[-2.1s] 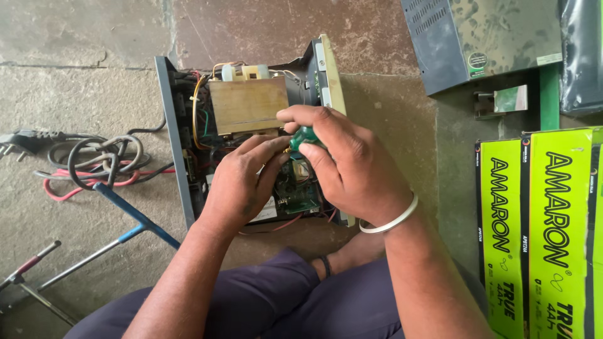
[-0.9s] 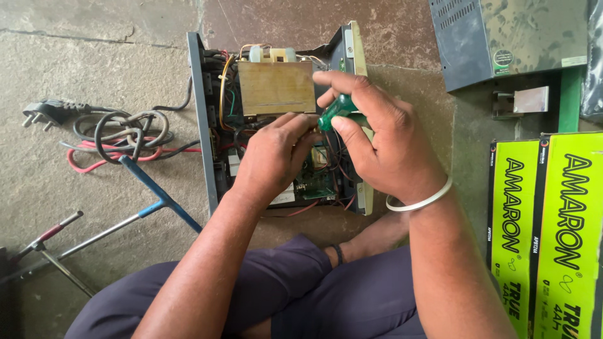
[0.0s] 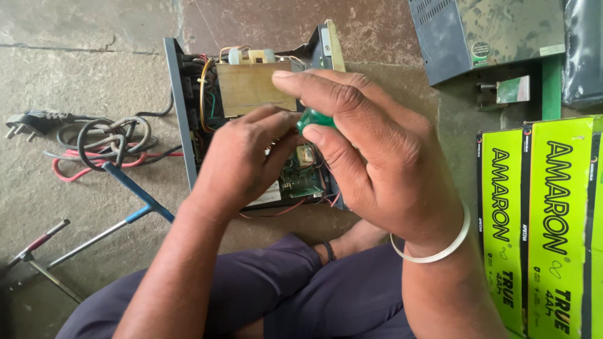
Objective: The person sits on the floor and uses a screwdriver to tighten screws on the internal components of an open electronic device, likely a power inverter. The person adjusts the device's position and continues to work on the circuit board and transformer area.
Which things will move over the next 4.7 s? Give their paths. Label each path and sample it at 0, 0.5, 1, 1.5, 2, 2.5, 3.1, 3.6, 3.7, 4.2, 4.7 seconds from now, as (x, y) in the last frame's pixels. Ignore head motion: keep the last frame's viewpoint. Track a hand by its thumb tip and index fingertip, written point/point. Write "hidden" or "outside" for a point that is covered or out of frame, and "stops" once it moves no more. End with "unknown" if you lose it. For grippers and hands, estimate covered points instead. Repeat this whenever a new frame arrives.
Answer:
green screwdriver handle: (316, 121) (294, 128) (294, 126) (289, 132) (296, 129) (296, 134) (286, 111) (249, 140) (244, 138) (251, 130) (245, 135)
left hand: (297, 138)/(296, 126) (285, 149)/(275, 140) (280, 146)/(274, 138) (272, 150)/(267, 144) (280, 142)/(278, 136) (276, 143)/(279, 134) (271, 150)/(276, 119) (234, 150)/(238, 135) (236, 147)/(242, 136) (235, 148)/(241, 135) (234, 149)/(238, 141)
right hand: (314, 125)/(294, 83) (291, 133)/(270, 105) (290, 133)/(273, 107) (281, 145)/(266, 114) (289, 130)/(278, 104) (262, 127)/(263, 65) (269, 138)/(263, 79) (238, 162)/(233, 115) (236, 160)/(232, 117) (239, 153)/(242, 111) (234, 159)/(237, 114)

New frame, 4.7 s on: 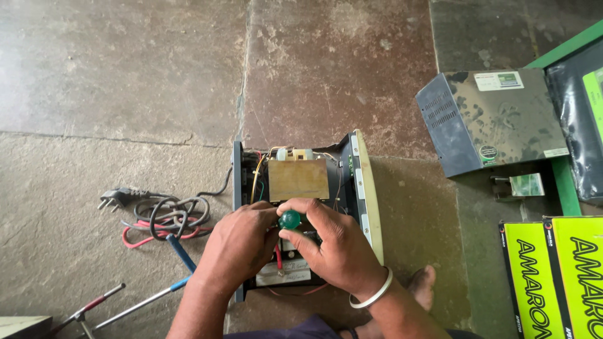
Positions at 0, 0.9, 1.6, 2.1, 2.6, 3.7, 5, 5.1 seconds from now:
green screwdriver handle: (290, 220) (289, 226) (290, 226) (288, 234) (286, 243) (279, 242) (290, 219) (277, 200)
left hand: (276, 230)/(279, 223) (276, 233)/(274, 231) (282, 236)/(276, 231) (285, 238)/(286, 211) (275, 241)/(271, 227) (264, 260)/(275, 239) (282, 234)/(277, 227) (272, 233)/(266, 224)
right hand: (281, 236)/(286, 206) (278, 242)/(284, 212) (277, 247)/(284, 212) (156, 232)/(197, 94) (284, 254)/(266, 227) (295, 217)/(280, 218) (340, 246)/(352, 180) (359, 221)/(370, 186)

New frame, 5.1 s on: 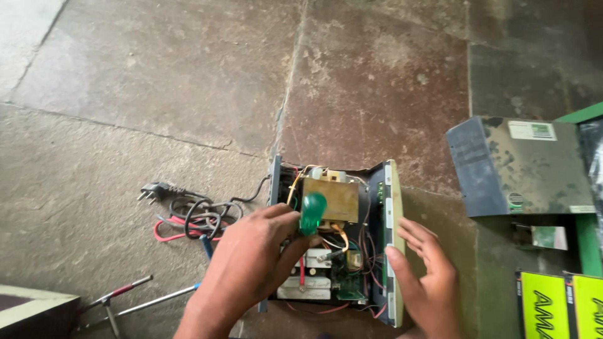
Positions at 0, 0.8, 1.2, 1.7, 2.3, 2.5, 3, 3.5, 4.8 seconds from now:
green screwdriver handle: (312, 212) (482, 197) (467, 209) (432, 208) (418, 201) (401, 209) (407, 236) (413, 258) hidden
yellow screwdriver shaft: hidden (456, 252) (446, 193) hidden hidden hidden hidden (442, 278) hidden
blue T-handle wrench: (188, 289) (188, 289) (188, 289) (188, 289) (188, 289) (188, 289) (212, 286) (205, 303) (205, 303)
left hand: (308, 242)/(303, 233) (301, 217)/(297, 207) (240, 170)/(222, 144) (198, 166)/(193, 148) (191, 164)/(174, 155) (143, 161)/(137, 170) (209, 255)/(204, 248) (247, 222)/(254, 221) (258, 202)/(248, 198)
right hand: (390, 242)/(402, 210) (467, 211)/(476, 194) (452, 209)/(464, 197) (426, 216)/(429, 196) (411, 205)/(416, 189) (407, 217)/(405, 202) (401, 199)/(406, 187) (431, 236)/(435, 210) (384, 194)/(382, 182)

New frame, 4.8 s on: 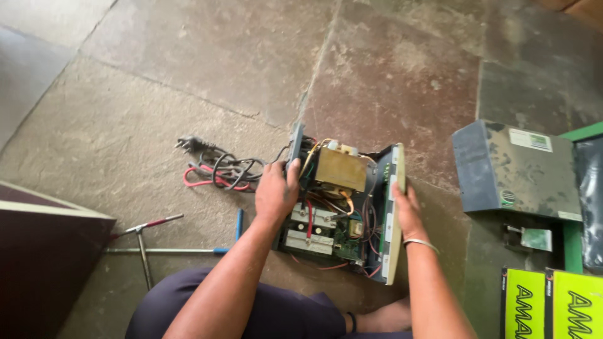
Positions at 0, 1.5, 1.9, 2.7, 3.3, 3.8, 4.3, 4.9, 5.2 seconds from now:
open power inverter: (339, 205) (346, 194) (347, 193) (344, 193) (319, 192) (282, 191) stops
green screwdriver handle: hidden hidden hidden hidden (500, 148) (449, 133) (399, 137) (385, 142) (382, 145)
yellow screwdriver shaft: hidden hidden hidden hidden (453, 198) (396, 173) (275, 123) (304, 134) (302, 132)
left hand: (295, 162)/(284, 162) (300, 152)/(288, 161) (301, 152)/(289, 161) (302, 152)/(291, 161) (313, 162)/(279, 152) (373, 194)/(375, 208) (304, 118)/(315, 105) (331, 138)/(342, 127) (329, 140)/(340, 126)
right hand: (397, 185)/(396, 177) (412, 171)/(405, 170) (414, 171)/(410, 170) (422, 169)/(417, 165) (520, 146)/(507, 129) (474, 138)/(463, 134) (416, 143)/(420, 132) (396, 143)/(404, 127) (394, 143)/(397, 128)

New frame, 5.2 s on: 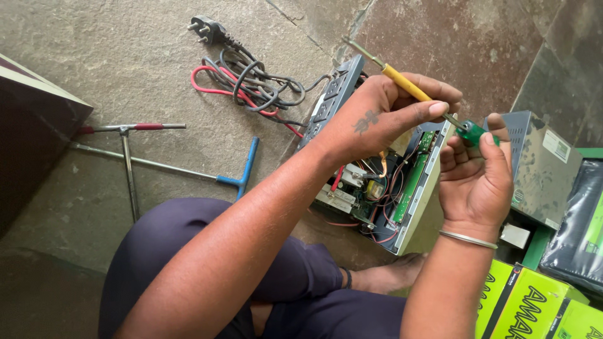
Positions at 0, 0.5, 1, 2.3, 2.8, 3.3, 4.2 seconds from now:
open power inverter: (373, 162) (373, 162) (373, 162) (363, 161) stops
green screwdriver handle: (477, 135) (480, 133) (450, 132) (398, 110) (395, 99) (390, 102) (390, 101)
yellow screwdriver shaft: (405, 84) (405, 83) (410, 95) hidden hidden hidden (401, 132)
left hand: (442, 109)/(455, 95) (441, 109)/(455, 96) (441, 105)/(447, 72) (391, 121)/(390, 110) (394, 125)/(389, 117) (394, 125)/(389, 119) (390, 127)/(383, 126)
right hand: (491, 138)/(495, 119) (492, 138)/(501, 119) (476, 134)/(470, 119) (401, 124)/(384, 84) (399, 114)/(378, 76) (393, 120)/(370, 79) (393, 112)/(368, 81)

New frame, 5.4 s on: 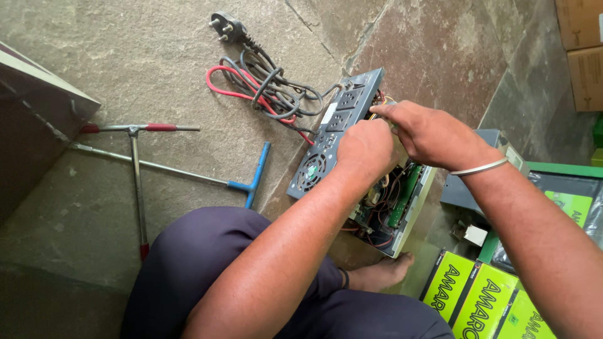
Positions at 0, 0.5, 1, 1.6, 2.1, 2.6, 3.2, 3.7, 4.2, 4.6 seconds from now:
green screwdriver handle: hidden hidden hidden (399, 122) (397, 135) (401, 144) (402, 148) (436, 106) (423, 105) (419, 107)
left hand: (390, 144)/(381, 144) (385, 162)/(381, 152) (385, 161)/(381, 154) (387, 158)/(382, 150) (387, 161)/(380, 148) (389, 156)/(383, 148) (394, 155)/(387, 141) (388, 157)/(384, 150) (389, 150)/(386, 147) (393, 149)/(388, 146)
right hand: (392, 131)/(373, 109) (398, 132)/(386, 116) (396, 126)/(385, 107) (394, 137)/(378, 109) (393, 146)/(373, 119) (400, 144)/(379, 116) (399, 150)/(386, 128) (424, 115)/(429, 75) (414, 117)/(411, 78) (410, 119)/(406, 80)

